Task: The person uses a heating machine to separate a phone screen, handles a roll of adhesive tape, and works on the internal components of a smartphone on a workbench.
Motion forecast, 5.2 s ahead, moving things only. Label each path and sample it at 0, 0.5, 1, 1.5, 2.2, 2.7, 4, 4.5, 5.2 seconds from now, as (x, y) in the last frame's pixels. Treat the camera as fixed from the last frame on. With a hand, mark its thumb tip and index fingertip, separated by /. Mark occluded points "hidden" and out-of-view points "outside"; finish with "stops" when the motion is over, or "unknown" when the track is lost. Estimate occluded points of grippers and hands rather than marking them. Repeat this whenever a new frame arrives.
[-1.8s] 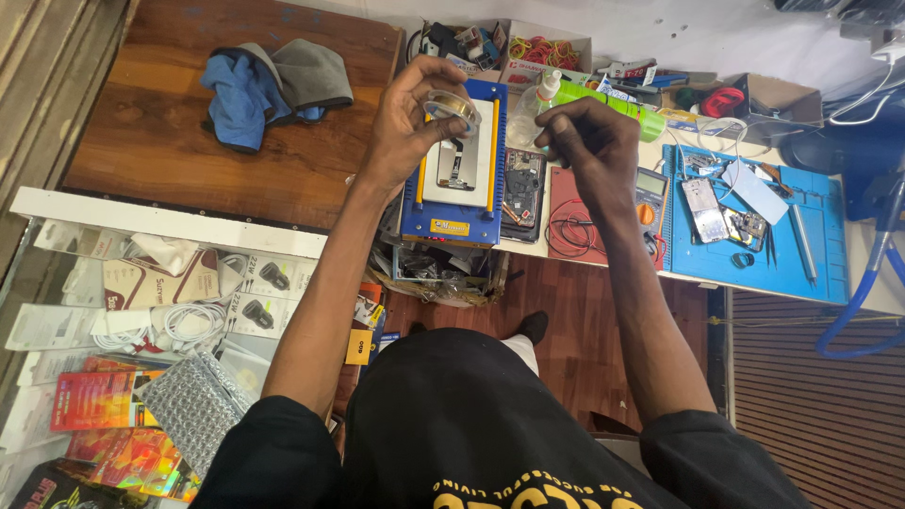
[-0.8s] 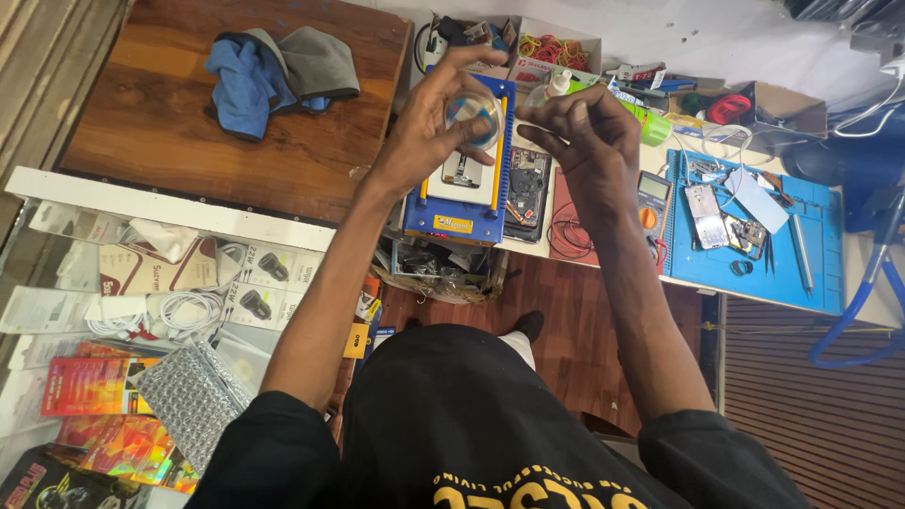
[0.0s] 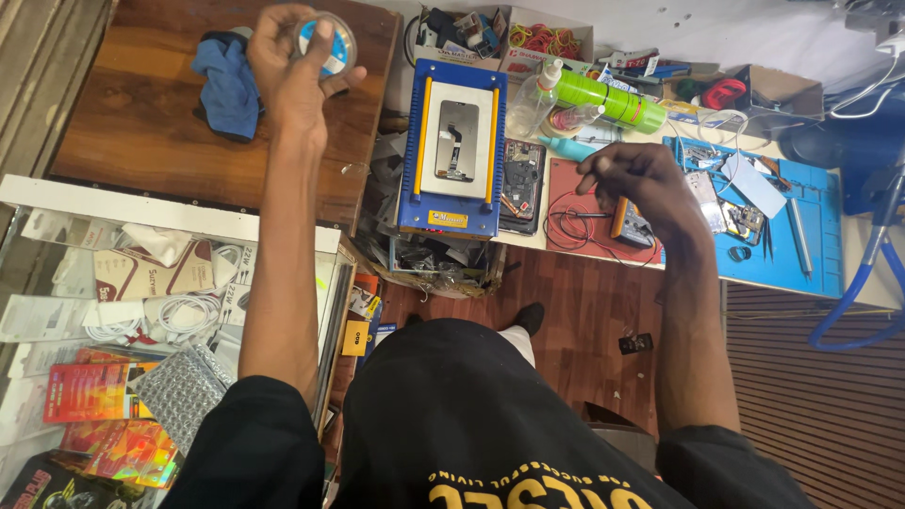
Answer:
small clear wire spool with blue label: (324, 45) (322, 69) (333, 82) (388, 95) (387, 78) (404, 78) (516, 112) (499, 116) (475, 107)
left hand: (328, 21)/(311, 15) (314, 51)/(302, 40) (335, 67)/(326, 53) (399, 86)/(403, 62) (377, 67)/(388, 45) (412, 69)/(409, 46) (521, 110)/(514, 79) (500, 118)/(499, 82) (504, 123)/(499, 97)
right hand: (600, 167)/(587, 171) (632, 147)/(616, 154) (645, 135)/(633, 143) (688, 91)/(675, 99) (510, 160)/(498, 172) (514, 147)/(498, 153) (565, 166)/(552, 163) (537, 158)/(523, 157) (504, 125)/(498, 111)

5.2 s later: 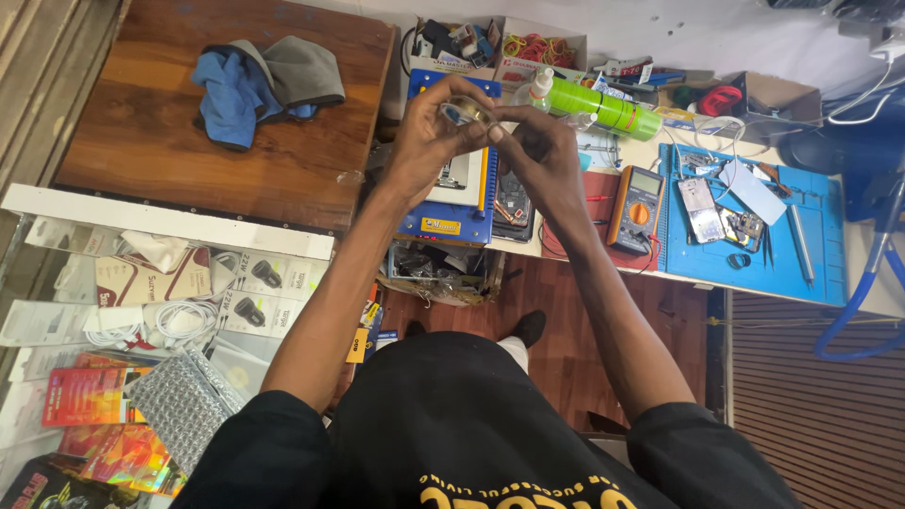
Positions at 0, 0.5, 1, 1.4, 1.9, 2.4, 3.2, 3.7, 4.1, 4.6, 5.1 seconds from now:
small clear wire spool with blue label: (464, 115) (469, 119) (461, 126) (438, 131) (390, 146) (412, 187) (404, 232) (411, 196) (422, 187) (418, 185) (409, 192)
left hand: (492, 130)/(486, 105) (499, 137)/(488, 110) (477, 126)/(481, 113) (472, 144)/(464, 125) (428, 142)/(428, 140) (440, 175)/(433, 172) (425, 214)/(423, 213) (437, 192)/(434, 188) (443, 178)/(446, 173) (442, 179)/(442, 175) (433, 182)/(433, 177)
right hand: (492, 132)/(487, 118) (494, 125)/(494, 113) (486, 139)/(486, 113) (479, 141)/(473, 102) (464, 174)/(456, 158) (499, 227)/(507, 204) (487, 235)/(496, 227) (478, 172)/(481, 161) (483, 174)/(477, 168) (475, 172)/(481, 169) (465, 175)/(481, 170)

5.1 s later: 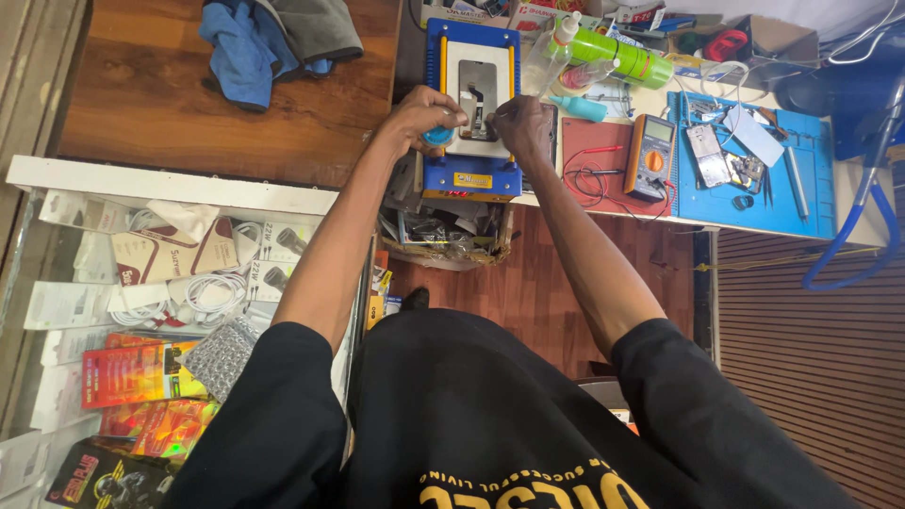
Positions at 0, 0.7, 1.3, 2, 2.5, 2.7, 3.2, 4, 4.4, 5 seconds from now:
small clear wire spool with blue label: (438, 133) (437, 138) (439, 146) (447, 180) (461, 188) (471, 180) (471, 177) (460, 73) (449, 53) (447, 48)
left hand: (465, 120)/(462, 116) (463, 135)/(465, 125) (459, 133)/(449, 130) (470, 166)/(461, 163) (487, 177)/(481, 176) (495, 173)/(488, 169) (487, 150)/(493, 149) (476, 68)/(477, 55) (475, 51)/(464, 50) (467, 35)/(463, 39)
right hand: (489, 116)/(506, 111) (500, 139)/(511, 136) (500, 201)/(524, 163) (506, 203)/(522, 156) (505, 167)/(498, 148) (499, 193)/(487, 179) (613, 161)/(604, 162) (601, 53)/(590, 51) (564, 33)/(548, 40) (525, 55)/(523, 47)

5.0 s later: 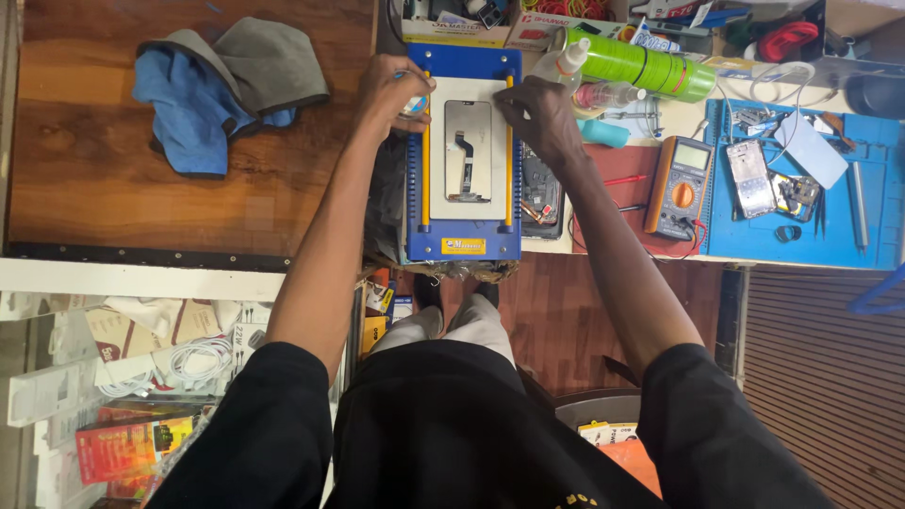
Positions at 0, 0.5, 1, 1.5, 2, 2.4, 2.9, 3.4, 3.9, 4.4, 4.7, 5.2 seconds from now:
small clear wire spool with blue label: (412, 98) (408, 105) (406, 108) (408, 106) (407, 105) (406, 106) (398, 110) (393, 120) (387, 133) (385, 140) (386, 148) (400, 157)
left hand: (433, 83)/(430, 85) (430, 86)/(423, 96) (428, 94)/(418, 95) (431, 93)/(418, 95) (430, 93)/(417, 93) (429, 94)/(417, 94) (421, 96)/(411, 99) (409, 101)/(408, 110) (402, 116)/(401, 121) (405, 124)/(402, 129) (404, 131)/(401, 136) (416, 140)/(414, 145)
right hand: (503, 104)/(500, 95) (514, 103)/(522, 100) (516, 103)/(524, 106) (516, 104)/(526, 107) (515, 103)/(523, 107) (514, 104)/(524, 108) (515, 105)/(519, 114) (516, 108)/(519, 116) (514, 117)/(521, 132) (516, 135)/(524, 149) (516, 145)/(524, 159) (530, 167)/(537, 179)

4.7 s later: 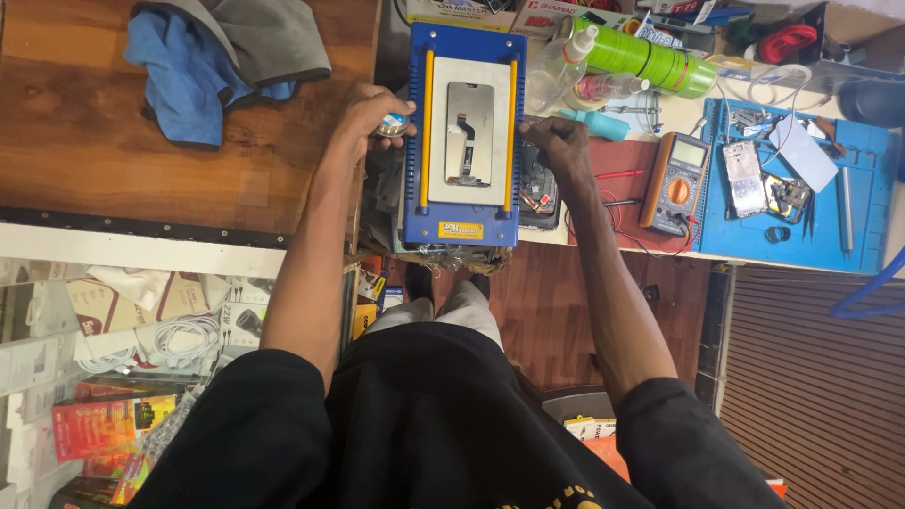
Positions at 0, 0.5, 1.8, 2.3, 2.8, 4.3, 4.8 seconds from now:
small clear wire spool with blue label: (392, 123) (405, 133) (379, 191) (389, 201) (388, 195) (382, 182) (375, 173)
left hand: (411, 107)/(408, 112) (423, 116)/(420, 121) (394, 177)/(392, 180) (408, 185)/(402, 186) (409, 179)/(402, 179) (401, 171)/(394, 168) (397, 164)/(389, 161)
right hand: (523, 127)/(530, 141) (536, 149)/(542, 163) (522, 192)/(528, 197) (531, 205)/(540, 207) (535, 200)/(543, 202) (530, 192)/(537, 192) (525, 186)/(536, 186)

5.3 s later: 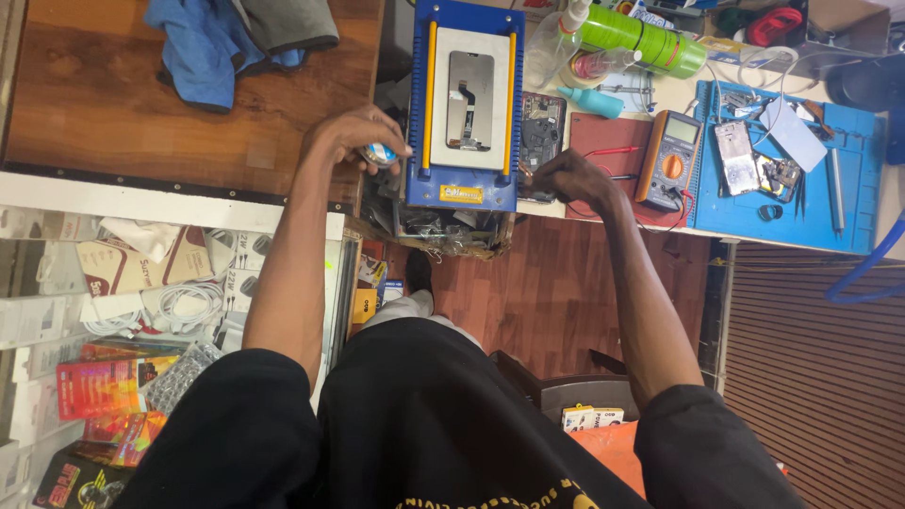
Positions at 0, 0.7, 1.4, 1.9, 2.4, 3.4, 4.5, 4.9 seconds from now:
small clear wire spool with blue label: (379, 153) (397, 59) (429, 26) (422, 29) (439, 25) (433, 15) (417, 53) (419, 54)
left hand: (407, 154)/(404, 153) (418, 36)/(414, 43) (449, 9)/(450, 11) (443, 21)/(448, 19) (466, 23)/(456, 23) (458, 21)/(436, 14) (438, 40)/(431, 46) (439, 40)/(431, 46)
right hand: (534, 185)/(531, 189) (601, 65)/(609, 52) (553, 57)/(552, 68) (598, 11)/(594, 11) (565, 25)/(555, 44) (558, 26)/(546, 47) stops

